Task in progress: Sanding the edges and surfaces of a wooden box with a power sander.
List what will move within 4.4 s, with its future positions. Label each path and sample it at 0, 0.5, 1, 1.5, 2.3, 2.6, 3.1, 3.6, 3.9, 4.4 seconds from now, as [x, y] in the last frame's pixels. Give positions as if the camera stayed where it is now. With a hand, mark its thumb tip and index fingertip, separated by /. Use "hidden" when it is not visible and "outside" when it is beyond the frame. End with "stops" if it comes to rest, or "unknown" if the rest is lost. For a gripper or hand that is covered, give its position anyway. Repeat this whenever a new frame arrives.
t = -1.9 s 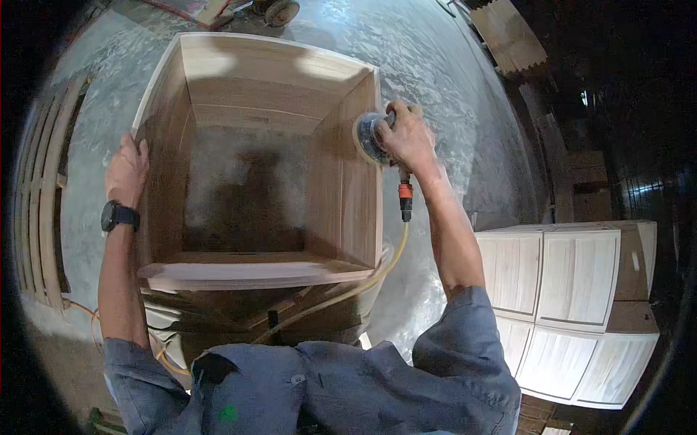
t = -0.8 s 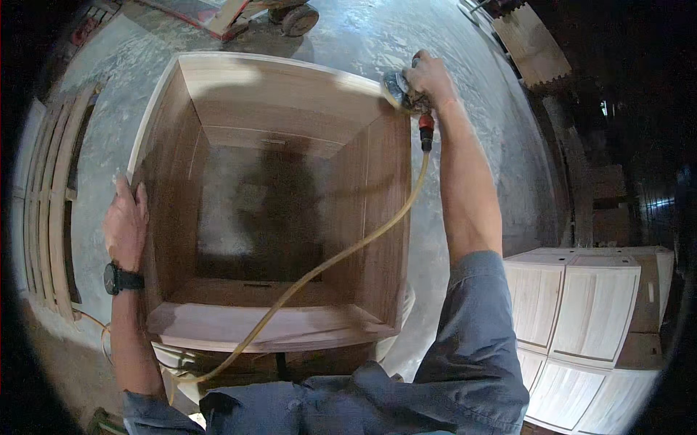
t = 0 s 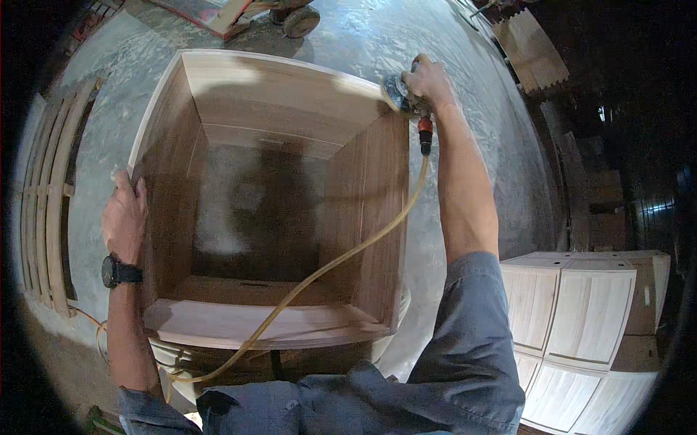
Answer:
open wooden box: [270, 201] [270, 202] [268, 201] [269, 205] [270, 202] [272, 204] [271, 201] [273, 204] [261, 209] [265, 218]
pneumatic orbital sander with air hose: [402, 94] [404, 103] [397, 151] [403, 95] [394, 229] [407, 126] [394, 229] [385, 325] [380, 332] [326, 336]
left hand: [137, 183]/[125, 181] [136, 182]/[124, 181] [137, 181]/[125, 183] [133, 185]/[121, 178] [137, 178]/[124, 172] [133, 178]/[123, 170] [134, 174]/[122, 165] [145, 164]/[134, 156] [145, 156]/[130, 144] [153, 156]/[138, 143]
right hand: [406, 76]/[410, 62] [410, 84]/[418, 72] [405, 134]/[416, 117] [406, 69]/[413, 59] [402, 219]/[411, 198] [410, 104]/[422, 92] [406, 222]/[414, 202] [391, 334]/[397, 315] [387, 337]/[394, 320] [336, 346]/[331, 332]

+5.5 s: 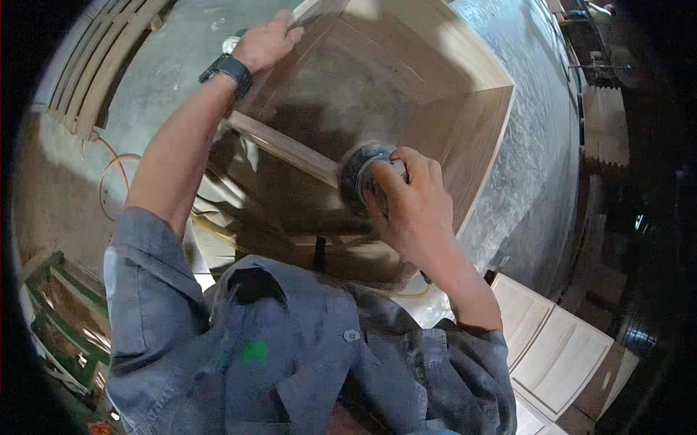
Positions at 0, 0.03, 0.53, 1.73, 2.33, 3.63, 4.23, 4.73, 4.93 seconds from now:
open wooden box: [365, 114] [366, 114] [364, 105] [362, 93] [362, 93] [362, 78] [366, 73] [364, 49] [367, 46]
pneumatic orbital sander with air hose: [370, 181] [369, 178] [337, 168] [241, 116] [232, 67] [298, 6] [301, 10] outside outside
left hand: [299, 29]/[285, 19] [302, 29]/[286, 20] [284, 31]/[283, 25] [239, 121]/[240, 99] [243, 121]/[242, 102] [226, 109]/[241, 101] [225, 113]/[239, 107] [250, 89]/[248, 77] [273, 79]/[260, 49]
right hand: [379, 198]/[376, 172] [377, 196]/[374, 169] [346, 184]/[338, 161] [248, 112]/[236, 89] [237, 56]/[239, 36] outside outside outside outside

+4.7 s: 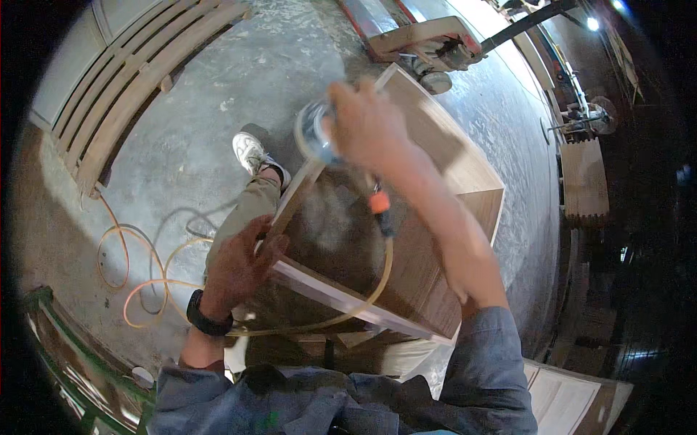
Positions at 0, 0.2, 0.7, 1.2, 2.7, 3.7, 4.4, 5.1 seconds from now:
open wooden box: [387, 207] [390, 203] [391, 194] [395, 191] [396, 201] [397, 212] [393, 211] [398, 216]
pneumatic orbital sander with air hose: [321, 133] [372, 92] [323, 120] [327, 129] [363, 66] [401, 86] [474, 144] [496, 173]
left hand: [281, 240]/[273, 216] [299, 225]/[286, 187] [293, 222]/[279, 213] [292, 218]/[276, 221] [273, 225]/[261, 222] [271, 213]/[253, 213] [271, 213]/[252, 213] [271, 208]/[250, 210]
right hand: [332, 121]/[338, 98] [379, 71]/[386, 59] [335, 113]/[335, 87] [338, 118]/[339, 96] [378, 43]/[383, 34] [411, 62]/[418, 55] [484, 129]/[494, 129] [504, 163]/[514, 161]

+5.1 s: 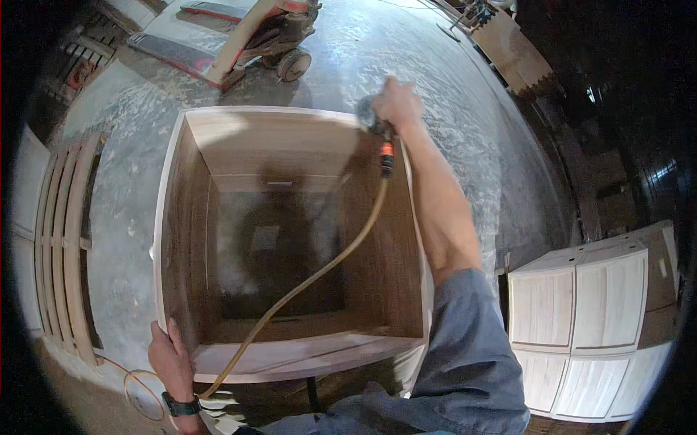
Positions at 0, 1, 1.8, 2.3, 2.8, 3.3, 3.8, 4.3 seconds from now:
open wooden box: [292, 241] [291, 250] [283, 250] [285, 252] [287, 258] [289, 257] [288, 271] [288, 265]
pneumatic orbital sander with air hose: [376, 115] [410, 207] [395, 151] [405, 192] [421, 316] [414, 343] [425, 322] [424, 302]
left hand: [170, 322]/[164, 329] [165, 313]/[159, 322] [158, 326]/[142, 322] [160, 318]/[146, 315] [159, 304]/[150, 306] [163, 303]/[155, 307] [168, 305]/[156, 299] [163, 305]/[155, 307]
right hand: [375, 99]/[389, 87] [416, 190]/[424, 171] [399, 130]/[404, 116] [407, 174]/[415, 158] [429, 313]/[433, 297] [424, 347]/[427, 329] [435, 317]/[442, 300] [431, 295]/[438, 275]

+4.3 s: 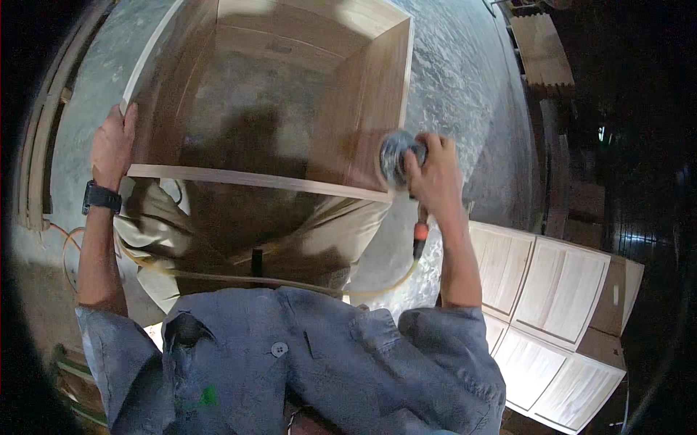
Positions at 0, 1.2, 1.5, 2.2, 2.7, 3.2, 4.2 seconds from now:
open wooden box: [272, 98] [269, 104] [260, 109] [252, 83] [256, 87] [247, 75] [233, 60]
pneumatic orbital sander with air hose: [401, 160] [361, 188] [308, 189] [328, 189] [173, 180] [98, 133] outside
left hand: [132, 108]/[122, 116] [140, 102]/[129, 116] [141, 101]/[132, 114] [144, 100]/[139, 114] [116, 156]/[136, 151] [101, 179]/[116, 165] [117, 156]/[136, 151]
right hand: [411, 153]/[422, 136] [372, 194]/[378, 172] [322, 196]/[319, 168] [339, 199]/[345, 170] [183, 189]/[170, 173] [102, 129]/[100, 108] outside

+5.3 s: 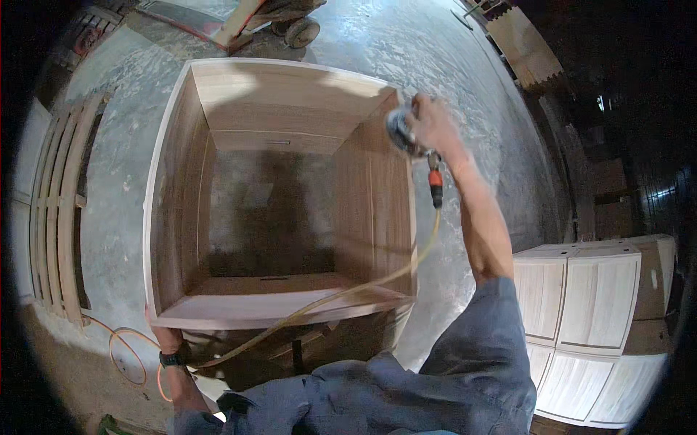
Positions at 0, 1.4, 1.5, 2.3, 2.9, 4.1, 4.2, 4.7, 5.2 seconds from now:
open wooden box: [283, 198] [300, 206] [299, 210] [300, 126] [300, 78] [316, 122] [301, 142] [286, 139] [285, 138]
pneumatic orbital sander with air hose: [407, 132] [423, 275] [436, 276] [469, 323] [465, 309] stops
left hand: [165, 307]/[160, 295] [234, 313]/[219, 289] [267, 311]/[259, 291] [304, 152]/[304, 116] [304, 175]/[301, 134] [295, 71]/[303, 56] [293, 55]/[285, 48] [313, 241]/[291, 219] [281, 211]/[267, 203]
right hand: [410, 115]/[417, 101] [432, 272]/[440, 253] [442, 276]/[451, 254] [480, 318]/[489, 314] [476, 304]/[484, 300] [473, 302]/[481, 298] [475, 302]/[483, 297] [477, 298]/[485, 293] [480, 307]/[489, 300]

